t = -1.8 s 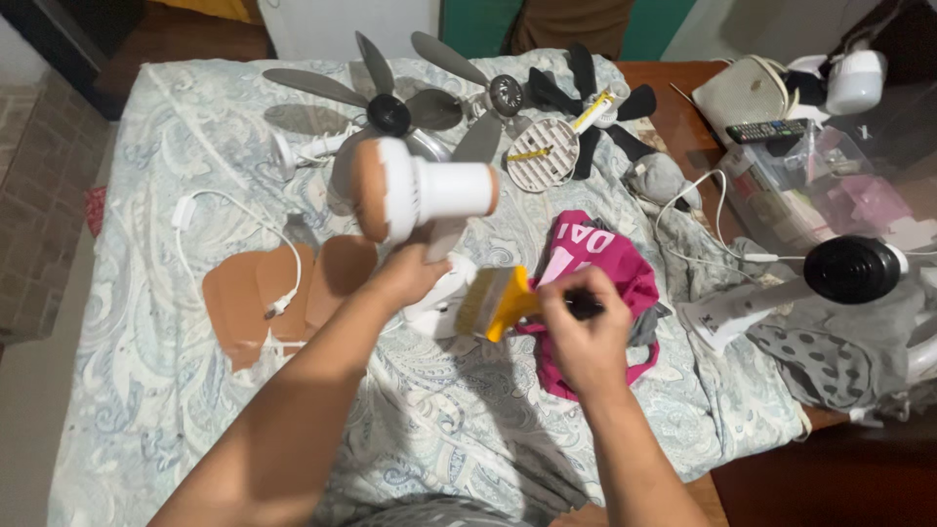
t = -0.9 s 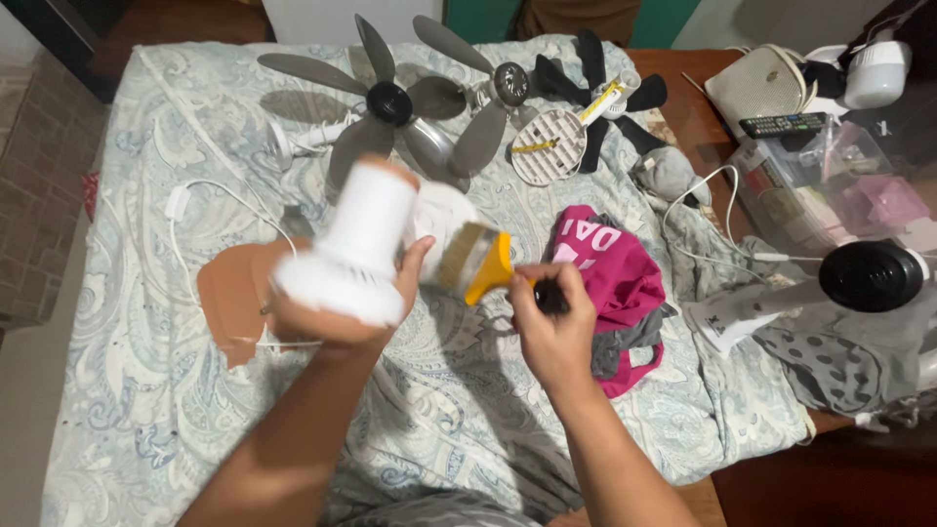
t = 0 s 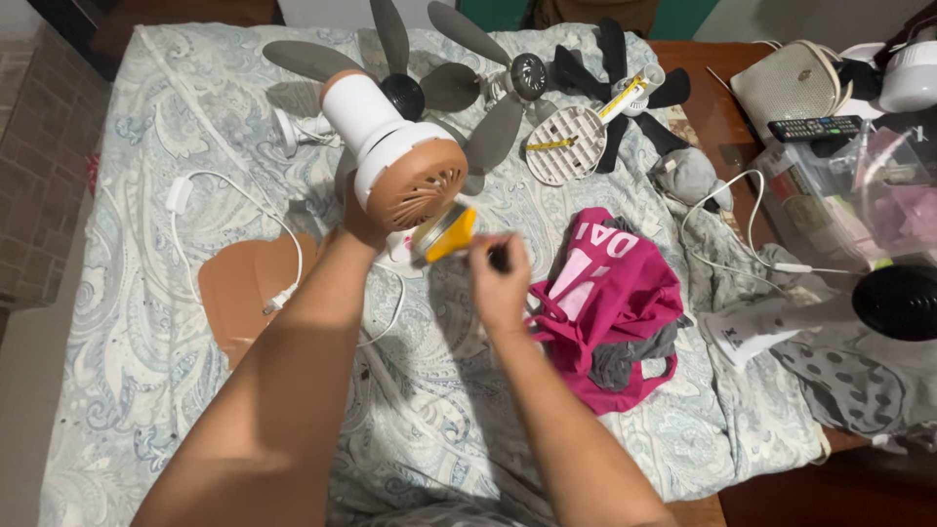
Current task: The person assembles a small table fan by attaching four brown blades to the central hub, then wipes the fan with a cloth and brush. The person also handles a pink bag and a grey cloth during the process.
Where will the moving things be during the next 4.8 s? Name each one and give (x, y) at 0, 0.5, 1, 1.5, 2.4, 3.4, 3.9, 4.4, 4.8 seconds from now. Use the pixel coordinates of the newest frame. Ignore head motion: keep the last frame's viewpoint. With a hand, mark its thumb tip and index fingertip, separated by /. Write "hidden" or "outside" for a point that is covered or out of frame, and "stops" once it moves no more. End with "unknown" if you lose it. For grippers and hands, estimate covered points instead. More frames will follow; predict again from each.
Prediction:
white table fan with brown hub: (398, 183) (402, 190) (419, 211) (171, 180) (99, 314) (141, 330) (216, 352) (298, 313) (303, 322)
yellow paintbrush: (454, 237) (511, 244) (490, 318) (553, 276) (531, 290) stops
brown fan blade: (336, 270) (336, 270) (336, 270) (332, 275) (323, 285) (348, 291) (371, 301) (427, 323) (439, 355)
left hand: (378, 165)/(400, 152) (427, 184)/(421, 171) (431, 217)/(434, 216) (214, 153)/(211, 165) (90, 300)/(117, 305) (125, 329)/(159, 312) (168, 321)/(214, 293) (258, 254)/(277, 246) (263, 259)/(274, 252)
right hand: (476, 243)/(482, 247) (549, 251)/(551, 251) (508, 316)/(510, 311) (543, 328)/(530, 301) (308, 330)/(283, 290) (337, 309)/(363, 280) (370, 302)/(373, 307) (438, 320)/(443, 316) (418, 306)/(443, 299)

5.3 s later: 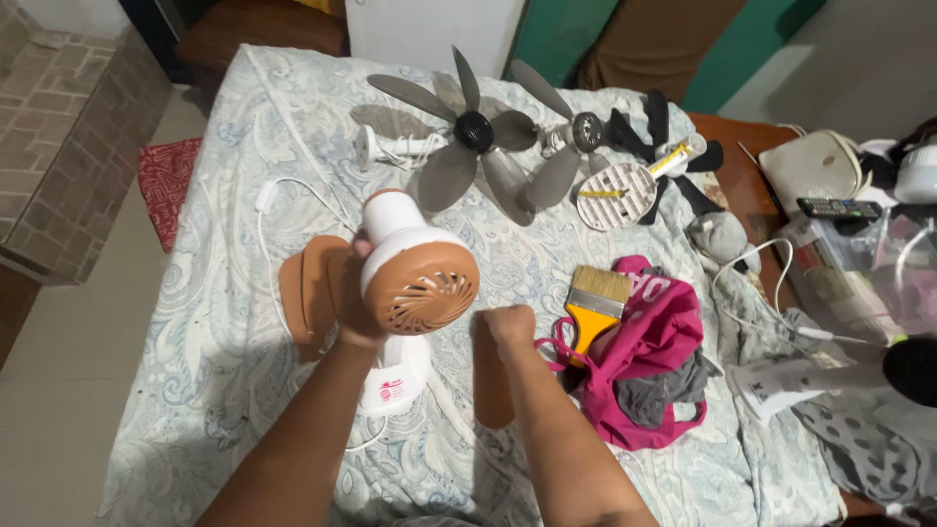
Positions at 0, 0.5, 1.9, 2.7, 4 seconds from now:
white table fan with brown hub: (407, 305) (415, 306) (396, 303) (415, 317) (382, 308)
brown fan blade: (493, 373) (483, 381) (545, 351) (566, 330) (373, 391)
left hand: (379, 245)/(378, 231) (426, 220)/(463, 210) (400, 238)/(395, 200) (454, 286)/(438, 227) (417, 310)/(351, 207)
right hand: (486, 313)/(496, 318) (524, 293)/(526, 243) (554, 348)/(568, 337) (550, 334)/(607, 330) (407, 400)/(403, 398)

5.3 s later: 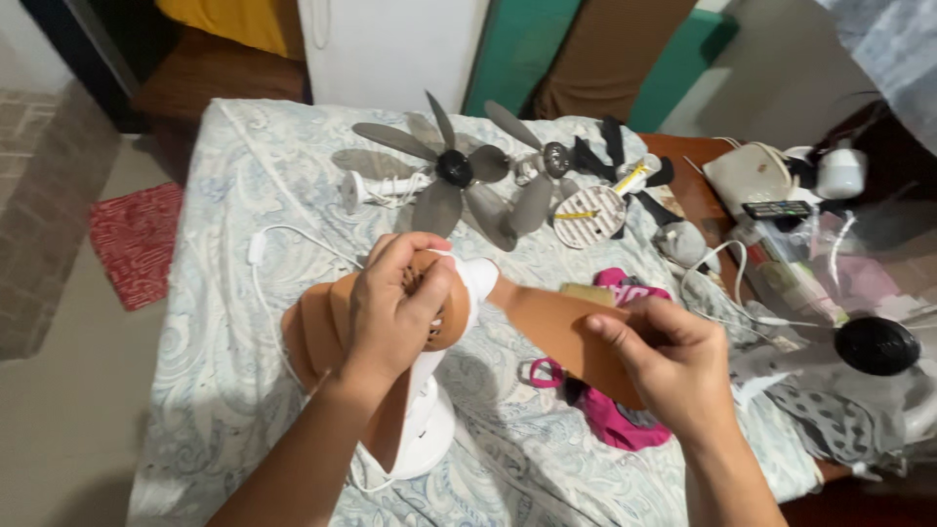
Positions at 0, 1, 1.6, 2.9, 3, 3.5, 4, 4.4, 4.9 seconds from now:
white table fan with brown hub: (432, 334) (429, 344) (433, 343) (441, 307) (442, 307) (448, 308) (437, 302) stops
brown fan blade: (388, 422) (386, 435) hidden (393, 374) (393, 374) (393, 373) (435, 389) (434, 385) (417, 387)
brown fan blade: (568, 334) (567, 340) (557, 345) (574, 313) (567, 309) (566, 299) (536, 335) (536, 339) (518, 353)
left hand: (447, 264)/(441, 247) (471, 284)/(459, 259) (482, 286)/(467, 258) (472, 224)/(447, 215) (472, 227)/(447, 218) (480, 228)/(456, 219) (430, 201)/(433, 224) (450, 213)/(432, 228) (466, 219)/(442, 224)
right hand: (600, 323)/(607, 322) (587, 312)/(608, 300) (585, 320)/(602, 307) (556, 293)/(565, 292) (547, 291)/(556, 290) (522, 283)/(544, 272) (504, 317)/(526, 323) (499, 314)/(528, 326) (485, 317)/(509, 334)

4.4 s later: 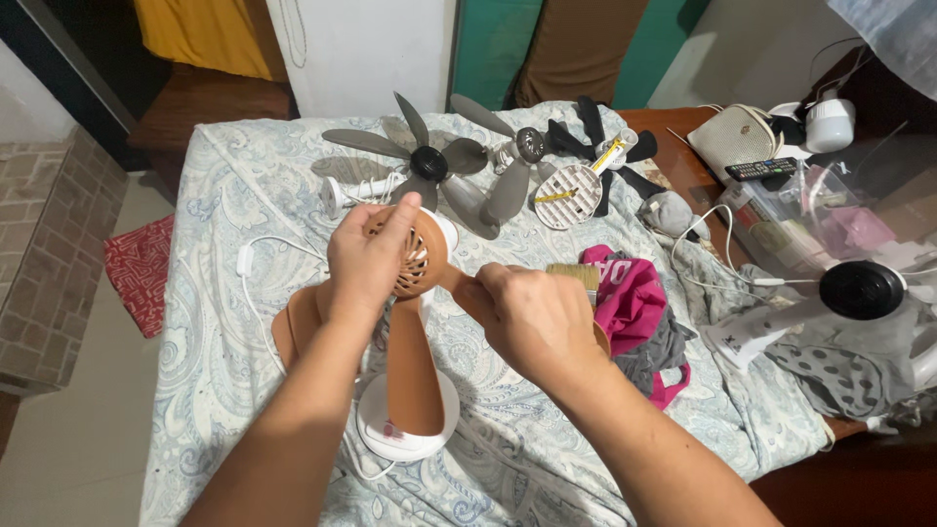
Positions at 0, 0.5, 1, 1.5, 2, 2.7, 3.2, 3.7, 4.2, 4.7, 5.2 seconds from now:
white table fan with brown hub: (413, 290) (412, 291) (415, 295) (398, 310) (349, 322) (291, 320) (364, 318) (415, 320) stops
brown fan blade: (413, 369) (395, 371) (388, 399) hidden hidden hidden hidden (316, 383) (318, 381) (321, 382) (324, 370)
brown fan blade: (483, 305) (469, 319) (458, 324) (401, 430) (329, 437) (253, 437) (399, 432) (440, 428) (440, 432) (451, 422) (432, 428)
brown fan blade: (323, 299) (323, 299) (323, 299) hidden hidden (373, 236) (527, 268) (534, 346) (507, 334) (503, 324) (496, 340)
left hand: (412, 201)/(400, 219) (427, 206)/(408, 214) (434, 235)/(391, 206) (418, 301)/(362, 222) (340, 349)/(271, 251) (311, 336)/(256, 239) (417, 305)/(373, 236) (449, 284)/(415, 239) (451, 285)/(417, 242) (447, 256)/(420, 242) (457, 266)/(428, 245)
right hand: (461, 292)/(492, 302) (448, 295)/(474, 311) (446, 299)/(470, 317) (527, 292)/(504, 314) (340, 303)/(340, 286) (387, 249)/(388, 235) (551, 237)/(547, 242) (523, 331)/(541, 326) (498, 332)/(519, 323) (490, 317)/(520, 314) (464, 323)/(506, 334)

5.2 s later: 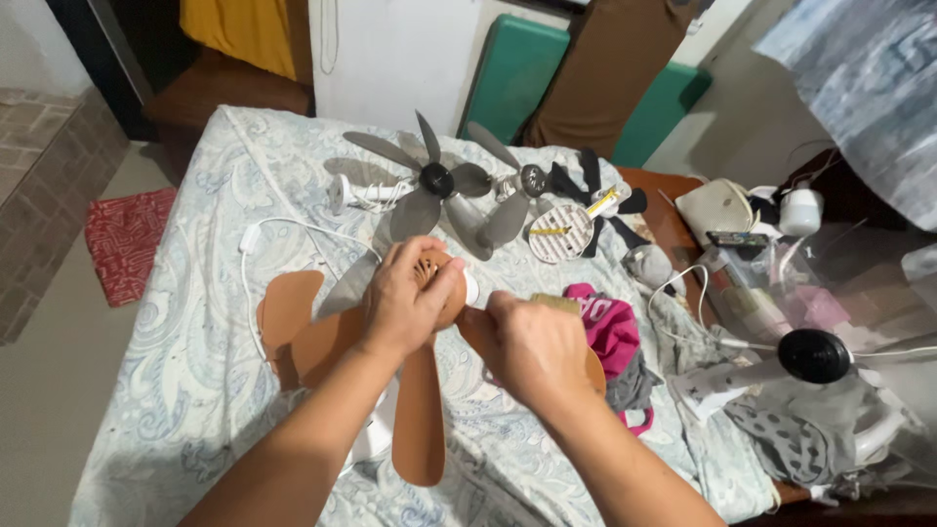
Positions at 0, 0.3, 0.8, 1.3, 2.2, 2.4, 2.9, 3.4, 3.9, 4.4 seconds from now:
white table fan with brown hub: (425, 310) (412, 300) (283, 261) (238, 304) (325, 307) (361, 320) (373, 326) (386, 322) stops
brown fan blade: (326, 344) (307, 308) hidden hidden (238, 235) (294, 228) (334, 209) (340, 216) (337, 222) (332, 219)
brown fan blade: (419, 414) (387, 405) (244, 377) hidden hidden hidden (274, 311) (280, 320) stops
brown fan blade: (490, 340) (485, 368) (346, 392) (242, 459) (308, 443) (331, 443) (312, 428) (325, 431) (337, 431) (341, 429)
brown fan blade: (290, 305) hidden hidden hidden (450, 357) (444, 378) (474, 364) (464, 403) (447, 386) (462, 400)
left hand: (465, 268)/(440, 245) (464, 287)/(410, 223) (289, 250)/(231, 158) (230, 345)/(194, 239) (338, 347)/(327, 242) (374, 359)/(386, 252) (371, 355)/(405, 258) (386, 355)/(410, 255) (393, 351)/(407, 255) (399, 345)/(404, 249)
right hand: (465, 319)/(501, 334) (483, 363)/(487, 344) (459, 383)/(456, 365) (328, 304)/(344, 302) (456, 356)/(492, 333) (469, 393)/(463, 341) (478, 356)/(480, 353) (448, 370)/(461, 354) (444, 364)/(456, 361) (449, 358)/(458, 352)

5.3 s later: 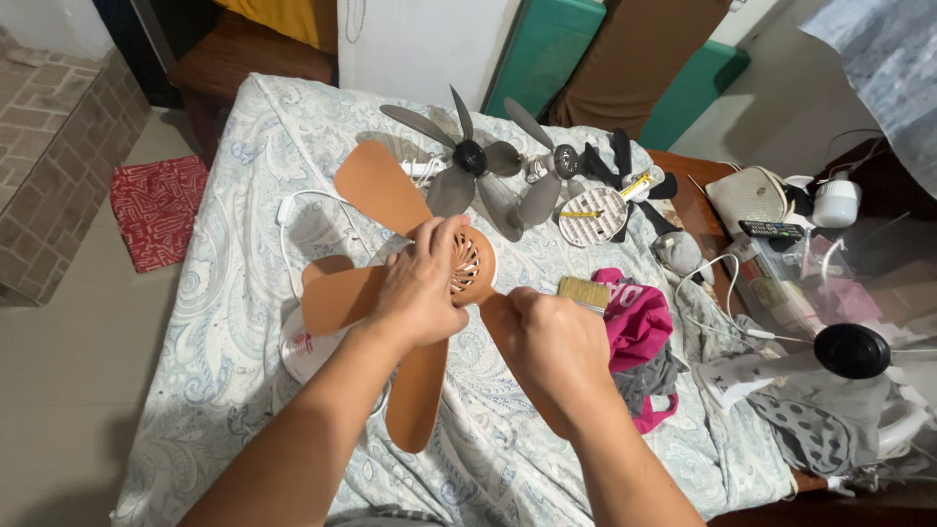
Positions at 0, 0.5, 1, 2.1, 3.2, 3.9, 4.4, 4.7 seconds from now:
white table fan with brown hub: (447, 285) (440, 290) (364, 269) (351, 286) (428, 291) (460, 214) (474, 231) (475, 282)
brown fan blade: (381, 187) (394, 180) (299, 130) (274, 132) (415, 167) (450, 116) (493, 153) hidden
brown fan blade: (341, 299) (341, 283) (265, 247) hidden (347, 251) (375, 165) (436, 160) hidden
brown fan blade: (417, 392) (397, 387) (302, 368) hidden hidden hidden hidden hidden
brown fan blade: (518, 359) (508, 372) (390, 412) (346, 401) (445, 415) (496, 284) hidden hidden
brown fan blade: (325, 269) hidden hidden (436, 255) (504, 363) (526, 370) (543, 380) (504, 357)
left hand: (457, 310)/(461, 218) (458, 311)/(465, 225) (388, 283)/(354, 197) (366, 316)/(257, 190) (460, 313)/(447, 224) (498, 221)/(471, 158) (516, 232)/(490, 188) (516, 362)/(501, 340)
right hand: (499, 303)/(517, 321) (482, 317)/(502, 328) (487, 273)/(474, 300) (447, 262)/(445, 254) (515, 348)/(514, 347) (543, 363)/(543, 358) (562, 372)/(558, 366) (535, 360)/(526, 356)

